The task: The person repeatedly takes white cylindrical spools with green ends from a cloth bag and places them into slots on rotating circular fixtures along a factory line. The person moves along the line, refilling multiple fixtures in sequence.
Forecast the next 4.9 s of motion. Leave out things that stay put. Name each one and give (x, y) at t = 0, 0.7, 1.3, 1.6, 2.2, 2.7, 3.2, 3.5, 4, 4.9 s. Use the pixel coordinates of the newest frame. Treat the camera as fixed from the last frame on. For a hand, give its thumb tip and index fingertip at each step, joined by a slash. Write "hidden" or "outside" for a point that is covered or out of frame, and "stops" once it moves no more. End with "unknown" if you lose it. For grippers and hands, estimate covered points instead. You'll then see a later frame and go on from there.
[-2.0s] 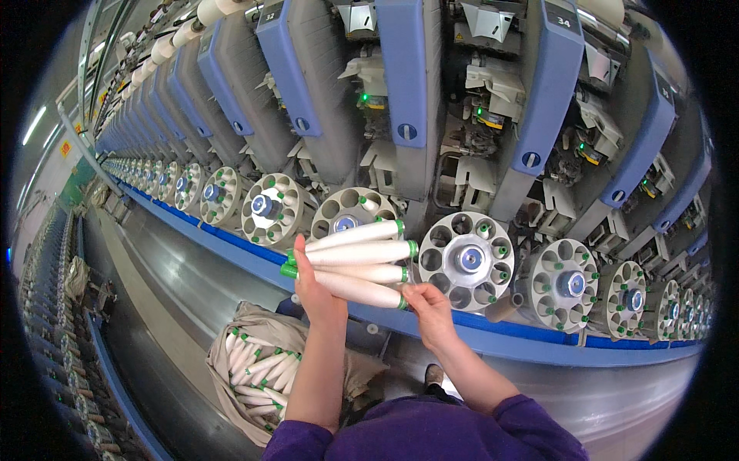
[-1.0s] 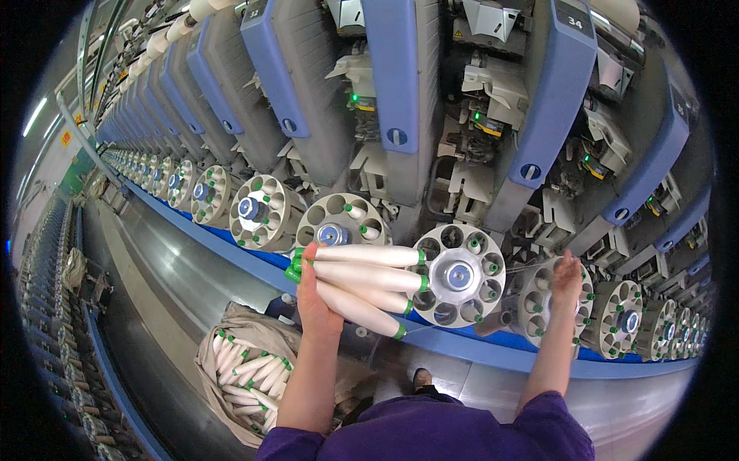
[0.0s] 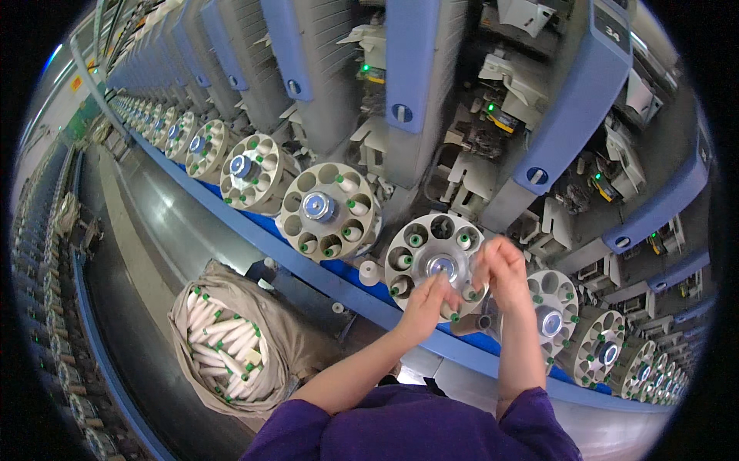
beige cloth bag of spools on a cart: (237, 343) (237, 343) (230, 337) (231, 336) (216, 319) (196, 315) (189, 301) stops
bunch of white spools with green ends: hidden hidden (260, 353) (259, 354) (177, 328) (195, 350) (177, 320) (179, 279) (228, 223) (217, 218)
left hand: (444, 278)/(453, 294) (255, 337)/(250, 340) (268, 344)/(267, 341) (267, 345)/(268, 345) (177, 327)/(173, 322) (172, 346)/(178, 341) (152, 308)/(161, 296) (149, 267)/(158, 253) (199, 202)/(210, 192) (189, 202)/(200, 186)
right hand: (478, 259)/(468, 267) (484, 232)/(490, 221) (282, 351)/(287, 339) (279, 351)/(293, 334) (245, 328)/(265, 309) (239, 326)/(240, 300) (203, 316)/(206, 310) (191, 269)/(200, 281) (306, 191)/(301, 209) (474, 244)/(470, 238)

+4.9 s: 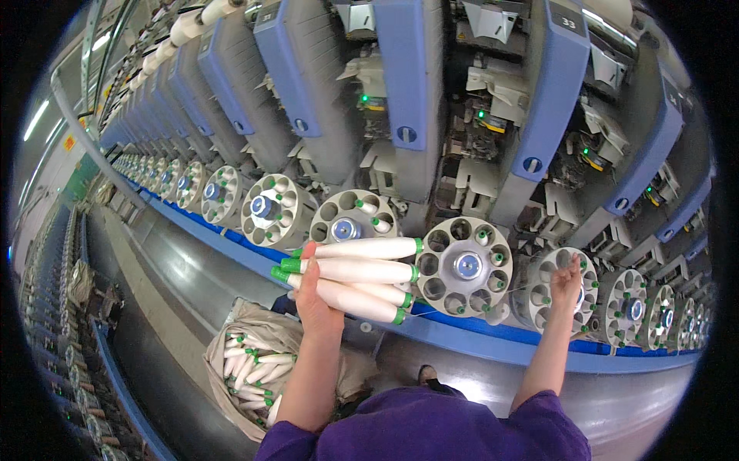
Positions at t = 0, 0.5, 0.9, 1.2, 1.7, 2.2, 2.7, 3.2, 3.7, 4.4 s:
bunch of white spools with green ends: (356, 277) (371, 279) (383, 274) (377, 273) (393, 276) (418, 288) (314, 281) (450, 276) stops
left hand: (313, 263)/(316, 243) (329, 264)/(333, 247) (337, 262)/(340, 245) (336, 263)/(337, 246) (357, 258)/(359, 244) (412, 263)/(395, 243) (270, 269)/(275, 268) (376, 254)/(375, 250) (294, 327)/(284, 321) (263, 395)/(264, 393)
right hand: (570, 250)/(566, 246) (450, 277)/(448, 280) (531, 250)/(524, 253) (539, 251)/(538, 252) (478, 288)/(473, 289) (489, 264)/(476, 269) (484, 236)/(479, 243) (476, 223)/(474, 228) (498, 241)/(502, 239) (283, 364)/(275, 351)

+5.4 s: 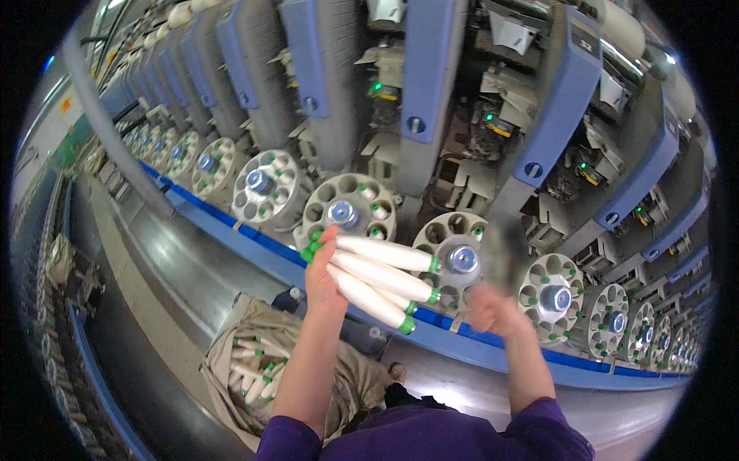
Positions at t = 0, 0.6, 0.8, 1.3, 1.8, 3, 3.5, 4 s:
bunch of white spools with green ends: (375, 277) (380, 259) (385, 261) (409, 246) (363, 338) hidden hidden hidden
bunch of white spools with green ends: hidden hidden hidden hidden hidden (234, 375) (246, 359) (280, 287)
left hand: (330, 244)/(335, 229) (343, 224)/(342, 213) (354, 227)/(351, 218) (404, 226)/(395, 216) (364, 302)/(367, 295) (253, 369)/(252, 366) (268, 360)/(265, 349) (247, 259)/(257, 249)
right hand: (483, 289)/(482, 306) (513, 251)/(510, 257) (540, 242)/(533, 235) (555, 259)/(549, 267) (590, 254)/(583, 254) (491, 255)/(495, 245) (431, 253)/(437, 244) (446, 279)/(436, 290)

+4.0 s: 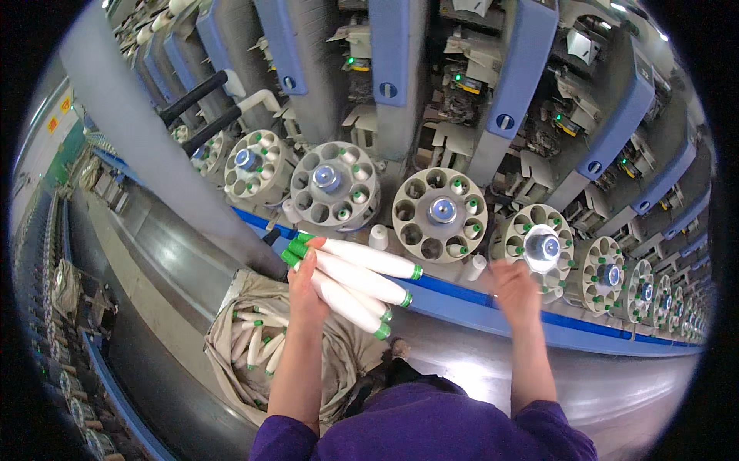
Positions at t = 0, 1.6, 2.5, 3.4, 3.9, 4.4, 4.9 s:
beige cloth bag of spools on a cart: (283, 352) (283, 352) (283, 352) (283, 352) (283, 352) (283, 352) (224, 316)
bunch of white spools with green ends: (352, 282) (238, 274) (233, 258) (405, 204) (413, 214) stops
left hand: (310, 253)/(318, 241) (166, 257)/(184, 229) (205, 239)/(207, 222) (420, 203)/(419, 197) (357, 183)/(361, 217) (301, 293)/(272, 281) (304, 354)/(305, 355)
right hand: (522, 261)/(514, 273) (373, 333)/(371, 349) (412, 320)/(408, 326) (404, 282)/(398, 280) (401, 240)/(397, 244) (461, 196)/(464, 196) (363, 208)/(366, 193)

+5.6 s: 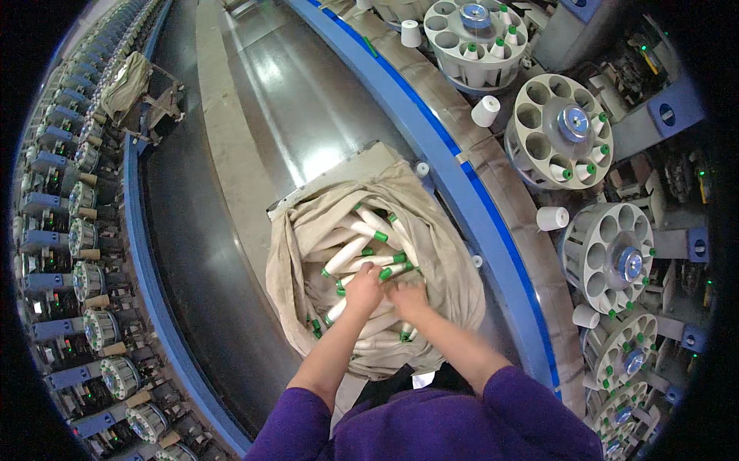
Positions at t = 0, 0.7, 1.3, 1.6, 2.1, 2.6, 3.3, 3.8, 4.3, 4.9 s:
bunch of white spools with green ends: (356, 288) (391, 326) (571, 269) (602, 233) (587, 188) (587, 183) (596, 187) (585, 181) (603, 214) (595, 221)
left hand: (381, 284)/(378, 273) (397, 293)/(407, 292) (616, 219)/(607, 209) (643, 188)/(634, 177) (617, 139)/(605, 130) (620, 128)/(602, 114) (632, 144)/(613, 120) (617, 130)/(597, 105) (644, 168)/(627, 148) (629, 209)/(622, 185)
right hand: (398, 308)/(395, 289) (482, 347)/(474, 326) (650, 311)/(635, 320) (643, 291)/(633, 280) (647, 282)/(641, 282) (643, 275)/(636, 277) (636, 294)/(622, 279) (638, 323)/(636, 317) (647, 311)/(642, 306) (641, 289)/(631, 289)

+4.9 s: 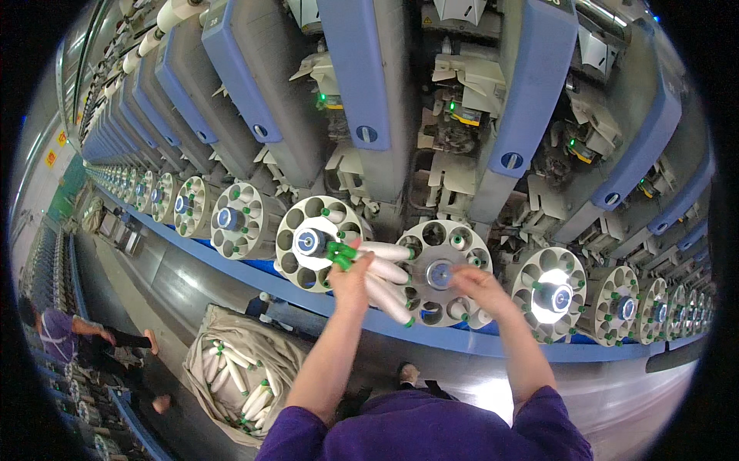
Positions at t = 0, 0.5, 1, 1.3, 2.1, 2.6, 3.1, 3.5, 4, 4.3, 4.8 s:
bunch of white spools with green ends: (375, 277) (398, 292) (382, 312) (379, 300) (361, 291) (418, 296) stops
left hand: (369, 255)/(358, 241) (369, 263)/(358, 241) (316, 263)/(338, 267) (315, 255)/(331, 266) (302, 262)/(312, 268) (421, 285)/(421, 283) (354, 308)/(337, 290) (294, 400)/(293, 404) (289, 395)/(290, 395) (250, 404)/(248, 405) (262, 412)/(256, 411)
right hand: (461, 275)/(455, 283) (486, 246)/(479, 263) (394, 303)/(390, 308) (400, 313)/(394, 312) (396, 323)/(402, 322) (447, 290)/(447, 298) (459, 274)/(460, 269) (405, 269)/(410, 250) (298, 355)/(302, 353) (298, 363)/(291, 361) (299, 382)/(292, 378)

